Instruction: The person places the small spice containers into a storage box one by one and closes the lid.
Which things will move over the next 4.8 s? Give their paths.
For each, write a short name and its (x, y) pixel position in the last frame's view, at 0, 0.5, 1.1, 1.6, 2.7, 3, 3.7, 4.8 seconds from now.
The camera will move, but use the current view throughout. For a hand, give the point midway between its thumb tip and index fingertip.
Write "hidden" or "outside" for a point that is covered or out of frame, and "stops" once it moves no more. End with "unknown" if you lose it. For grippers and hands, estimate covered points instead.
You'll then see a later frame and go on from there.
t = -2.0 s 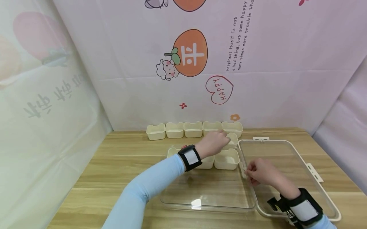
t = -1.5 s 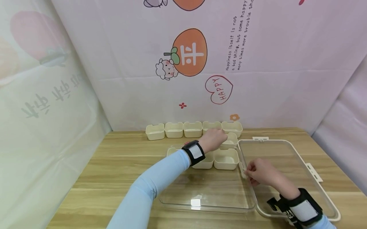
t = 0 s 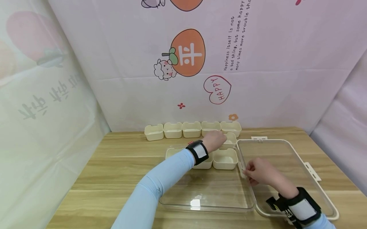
small cream spice container: (229, 141) (230, 140) (230, 140) (230, 138) (224, 135) (221, 137) (210, 139) (201, 148)
left hand: (223, 141) (224, 141) (223, 140) (223, 139) (216, 141) (212, 142) (201, 144) (192, 152)

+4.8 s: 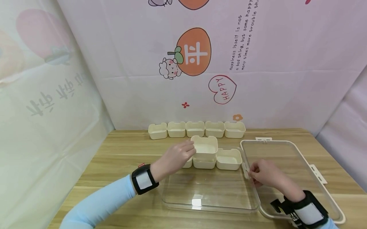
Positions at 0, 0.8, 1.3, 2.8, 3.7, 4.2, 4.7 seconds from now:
small cream spice container: (205, 148) (201, 158) (196, 163) (186, 172) (181, 173) stops
left hand: (196, 152) (191, 163) (187, 169) (178, 175) (170, 176) stops

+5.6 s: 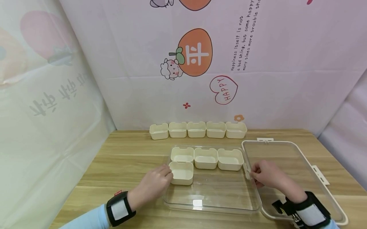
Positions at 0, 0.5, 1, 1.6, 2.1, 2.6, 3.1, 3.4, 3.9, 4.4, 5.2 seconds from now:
left hand: (173, 176) (171, 164) (166, 150) (162, 140) (157, 135) stops

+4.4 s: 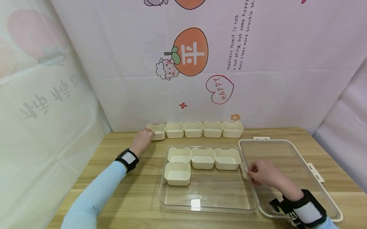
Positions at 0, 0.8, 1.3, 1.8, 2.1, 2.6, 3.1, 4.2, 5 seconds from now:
small cream spice container: (157, 132) (157, 132) (161, 134) (164, 136) (168, 138) (173, 140) (177, 145) (189, 154) (199, 158)
left hand: (153, 136) (155, 136) (157, 139) (160, 143) (165, 143) (169, 147) (173, 151) (184, 160) (193, 163)

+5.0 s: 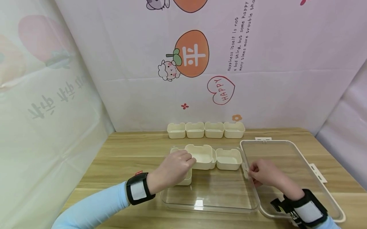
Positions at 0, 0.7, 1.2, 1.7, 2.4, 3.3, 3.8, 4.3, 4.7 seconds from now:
small cream spice container: (200, 157) (205, 160) (209, 163) (211, 167) (211, 171) (210, 175) (209, 175) stops
left hand: (194, 163) (197, 166) (199, 169) (202, 173) (203, 176) (204, 179) stops

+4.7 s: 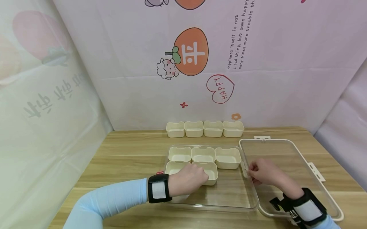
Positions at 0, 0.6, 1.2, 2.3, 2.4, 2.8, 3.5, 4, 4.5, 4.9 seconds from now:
left hand: (201, 179) (201, 180) (202, 180) (203, 172) (200, 165) (193, 154) (178, 140) (174, 134) (175, 132) (178, 130)

